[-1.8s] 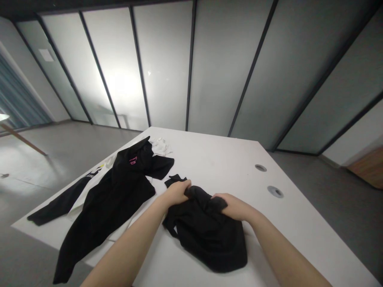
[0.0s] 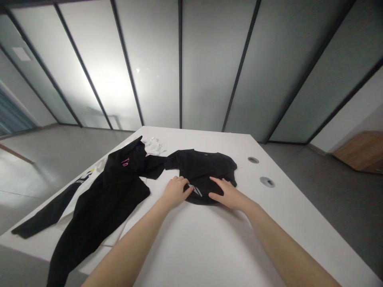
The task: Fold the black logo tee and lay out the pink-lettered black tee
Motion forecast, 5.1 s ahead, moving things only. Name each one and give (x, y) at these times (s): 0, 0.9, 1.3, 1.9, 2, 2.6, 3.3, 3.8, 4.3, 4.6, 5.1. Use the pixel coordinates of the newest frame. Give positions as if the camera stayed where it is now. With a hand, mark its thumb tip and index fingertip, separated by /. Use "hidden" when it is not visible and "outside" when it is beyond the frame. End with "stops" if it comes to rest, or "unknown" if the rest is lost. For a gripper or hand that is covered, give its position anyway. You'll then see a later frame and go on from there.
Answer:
black Nike logo T-shirt: (205, 172) (203, 178) (201, 176) (204, 185) (203, 183) (209, 187) (201, 173) (202, 194) (208, 228) (209, 216) (211, 211)
left hand: (192, 188)/(189, 187) (178, 177)/(177, 169) (167, 168)/(160, 160) unknown
right hand: (210, 195)/(210, 179) (209, 193)/(211, 185) (230, 175)/(232, 169) (233, 186)/(224, 173) (236, 182)/(228, 171) (238, 202)/(229, 196) (220, 185)/(217, 176) (212, 193)/(211, 187) (215, 199)/(215, 194) (216, 184)/(219, 177) (244, 176)/(251, 177)

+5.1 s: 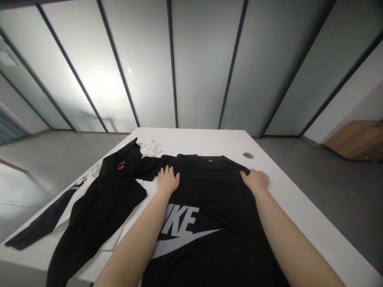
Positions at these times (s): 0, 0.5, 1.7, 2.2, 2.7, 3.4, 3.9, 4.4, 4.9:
black Nike logo T-shirt: (211, 209) (212, 210) (206, 210) (207, 216) (202, 205) (201, 202) (200, 200) (204, 206) (201, 206)
left hand: (177, 174)/(172, 167) (177, 174)/(172, 167) (188, 181)/(186, 171) (188, 177)/(181, 170) (169, 163)/(166, 160) (189, 169)/(183, 162) (183, 170)/(177, 163) (178, 167)/(172, 163) (169, 167)/(165, 163)
right hand: (242, 171)/(249, 171) (256, 165)/(257, 162) (210, 183)/(217, 174) (210, 179)/(215, 172) (210, 167)/(217, 162) (211, 167)/(216, 162) (215, 165)/(215, 162) (218, 171)/(220, 167) (216, 169)/(217, 165)

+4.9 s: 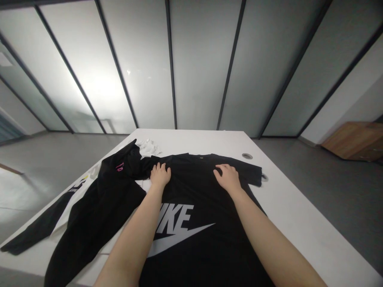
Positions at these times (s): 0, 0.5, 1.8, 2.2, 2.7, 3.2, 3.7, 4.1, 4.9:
black Nike logo T-shirt: (201, 207) (201, 206) (202, 206) (201, 206) (195, 200) stops
left hand: (168, 169)/(165, 164) (160, 166)/(157, 166) (181, 170)/(179, 164) (185, 174)/(181, 165) (182, 171)/(178, 163) (181, 170)/(177, 163) (182, 173)/(179, 166) stops

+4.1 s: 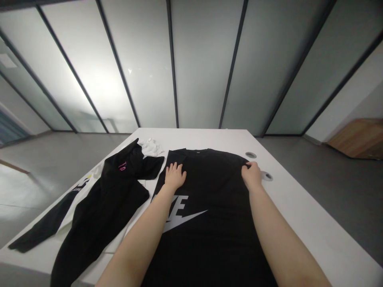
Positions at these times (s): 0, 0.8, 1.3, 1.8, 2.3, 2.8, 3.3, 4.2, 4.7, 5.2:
black Nike logo T-shirt: (200, 199) (199, 198) (199, 198) (199, 198) (200, 211) (196, 209) (200, 210) (199, 211) (200, 205) (198, 191)
left hand: (184, 172)/(181, 165) (184, 172)/(181, 165) (184, 172)/(181, 165) (184, 171)/(181, 164) (187, 182)/(184, 174) (184, 172)/(178, 166) (185, 176)/(178, 173) (181, 163)/(179, 161) (187, 179)/(179, 169) (181, 164)/(180, 161)
right hand: (243, 167)/(245, 164) (238, 167)/(246, 163) (228, 166)/(223, 166) (213, 172)/(215, 165) (215, 182)/(220, 175) (214, 172)/(221, 165) (212, 173)/(218, 165) (216, 164)/(215, 161) (211, 180)/(218, 171) (213, 165)/(215, 162)

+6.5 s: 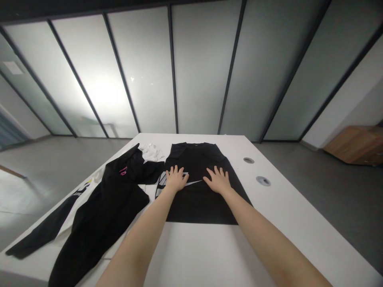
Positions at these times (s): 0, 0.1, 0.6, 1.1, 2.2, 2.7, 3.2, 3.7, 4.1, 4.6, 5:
black Nike logo T-shirt: (197, 180) (197, 179) (197, 183) (197, 173) (199, 175) (199, 176) (199, 183) (199, 183) (199, 183) (199, 190) (201, 198)
left hand: (187, 175)/(183, 168) (184, 173)/(182, 169) (176, 177)/(173, 177) (178, 175)/(177, 172) (165, 180)/(161, 179) (184, 184)/(181, 175) (184, 180)/(180, 172) (183, 181)/(178, 173) (184, 182)/(177, 174) (184, 189)/(176, 180) (197, 188)/(191, 185)
right hand: (204, 177)/(208, 169) (207, 175)/(209, 169) (221, 171)/(218, 172) (206, 184)/(206, 176) (209, 185)/(209, 177) (203, 195)/(205, 182) (219, 207)/(220, 195) (225, 197)/(225, 191) (231, 195)/(233, 189) (239, 195)/(245, 191) (240, 197)/(240, 196)

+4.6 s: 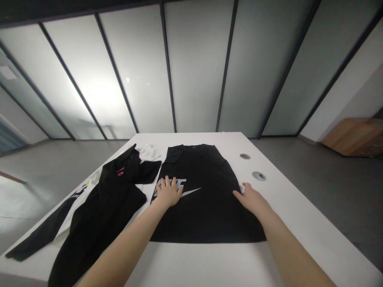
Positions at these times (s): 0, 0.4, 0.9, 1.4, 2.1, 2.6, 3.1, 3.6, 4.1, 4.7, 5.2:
black Nike logo T-shirt: (196, 187) (198, 196) (195, 195) (195, 196) (187, 197) (182, 189) (181, 185) (188, 199) (191, 212) stops
left hand: (181, 187)/(174, 178) (193, 186)/(187, 183) (232, 173)/(226, 166) (207, 164)/(211, 162) (199, 169)/(200, 167) (205, 169)/(201, 162) (203, 167)/(201, 161) (221, 195)/(216, 181) (228, 214)/(219, 195) (229, 220)/(223, 198) (227, 218)/(220, 200)
right hand: (235, 190)/(241, 187) (236, 193)/(236, 192) (228, 195)/(223, 186) (216, 211)/(209, 200) (208, 232)/(210, 238) (198, 229)/(196, 202) (204, 227)/(195, 225) (220, 189)/(216, 196) (214, 181)/(212, 175) (215, 165)/(219, 160) (216, 170)/(213, 166)

